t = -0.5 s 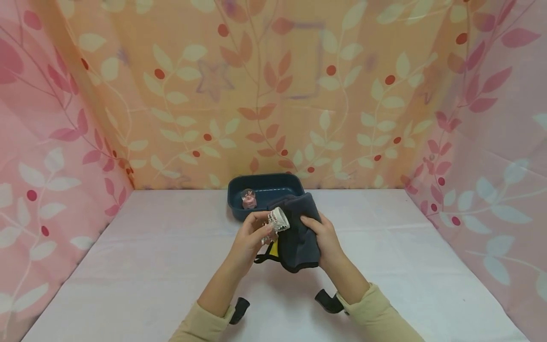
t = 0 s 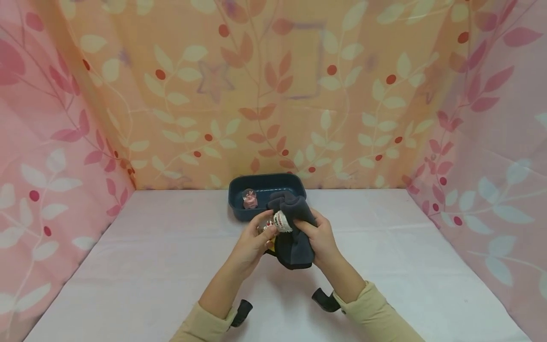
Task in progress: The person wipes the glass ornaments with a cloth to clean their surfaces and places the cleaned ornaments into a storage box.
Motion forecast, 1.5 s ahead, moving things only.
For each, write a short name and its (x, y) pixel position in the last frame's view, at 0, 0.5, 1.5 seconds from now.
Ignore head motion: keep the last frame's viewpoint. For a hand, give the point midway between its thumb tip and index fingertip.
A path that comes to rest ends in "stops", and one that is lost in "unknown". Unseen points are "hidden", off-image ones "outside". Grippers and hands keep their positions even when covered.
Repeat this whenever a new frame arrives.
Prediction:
dark gray cleaning cloth: (293, 230) (299, 228) (326, 233)
glass globe with white base: (275, 224) (269, 219) (269, 200)
left hand: (275, 220) (264, 213) (267, 194)
right hand: (291, 215) (302, 214) (329, 217)

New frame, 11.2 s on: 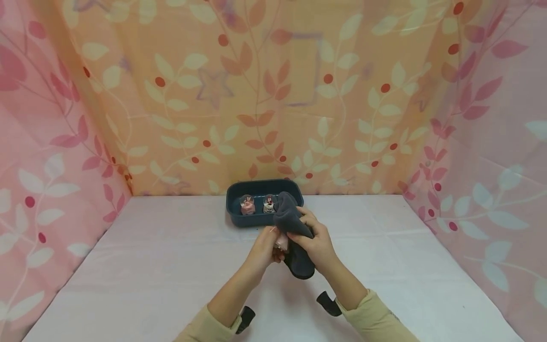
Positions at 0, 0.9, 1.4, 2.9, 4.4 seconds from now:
glass globe with faceted pink base: (280, 246) (285, 232) (280, 228) (283, 237) (281, 241)
left hand: (281, 232) (283, 236) (278, 226) (280, 237) (284, 244)
right hand: (289, 233) (303, 214) (299, 216) (304, 217) (297, 226)

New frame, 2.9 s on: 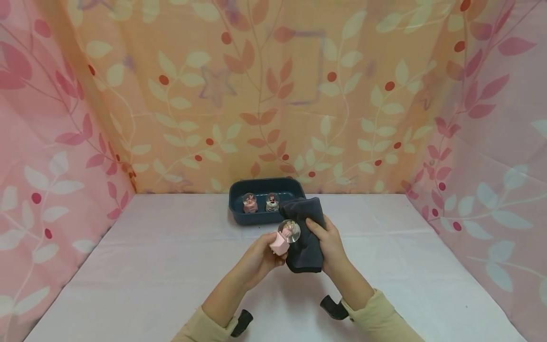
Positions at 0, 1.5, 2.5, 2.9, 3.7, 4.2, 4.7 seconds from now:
dark gray cleaning cloth: (305, 235) (301, 235) (304, 229) (293, 231) (305, 234) (309, 233) (291, 232)
glass globe with faceted pink base: (285, 237) (283, 240) (278, 227) (278, 239) (284, 236) (284, 234) (273, 239)
right hand: (306, 216) (299, 226) (305, 221) (290, 236) (303, 223) (308, 219) (286, 234)

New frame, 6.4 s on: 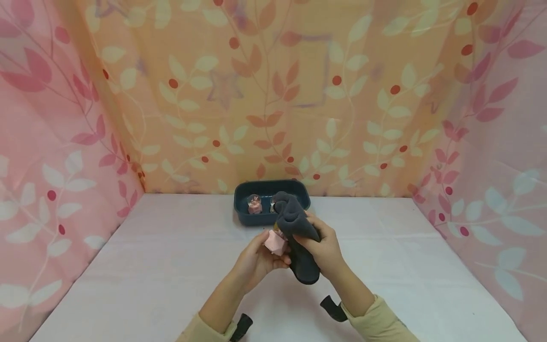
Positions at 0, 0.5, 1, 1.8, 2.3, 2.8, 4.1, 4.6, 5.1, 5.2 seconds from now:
dark gray cleaning cloth: (297, 234) (304, 238) (303, 243) (306, 242) (304, 233) (285, 235) (298, 233) (286, 234) (291, 235) (293, 235)
left hand: (277, 235) (279, 245) (275, 228) (268, 223) (273, 236) (269, 240) (271, 231) (265, 243) (270, 243) (271, 244)
right hand: (292, 231) (301, 226) (300, 230) (302, 228) (301, 222) (278, 236) (297, 224) (281, 240) (289, 230) (291, 227)

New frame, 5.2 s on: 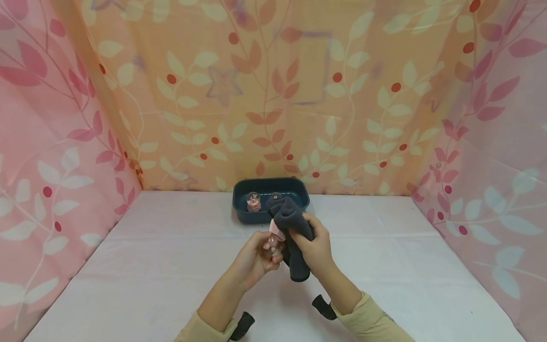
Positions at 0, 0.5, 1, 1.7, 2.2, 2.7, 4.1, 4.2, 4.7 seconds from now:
dark gray cleaning cloth: (292, 234) (300, 235) (298, 234) (289, 234) (298, 236) (303, 236) (296, 233) (297, 233) (302, 232)
left hand: (270, 242) (277, 238) (270, 231) (268, 238) (274, 235) (274, 233) (278, 243) (278, 242) (270, 229)
right hand: (290, 225) (300, 219) (297, 229) (286, 237) (298, 224) (304, 226) (295, 223) (297, 221) (302, 221)

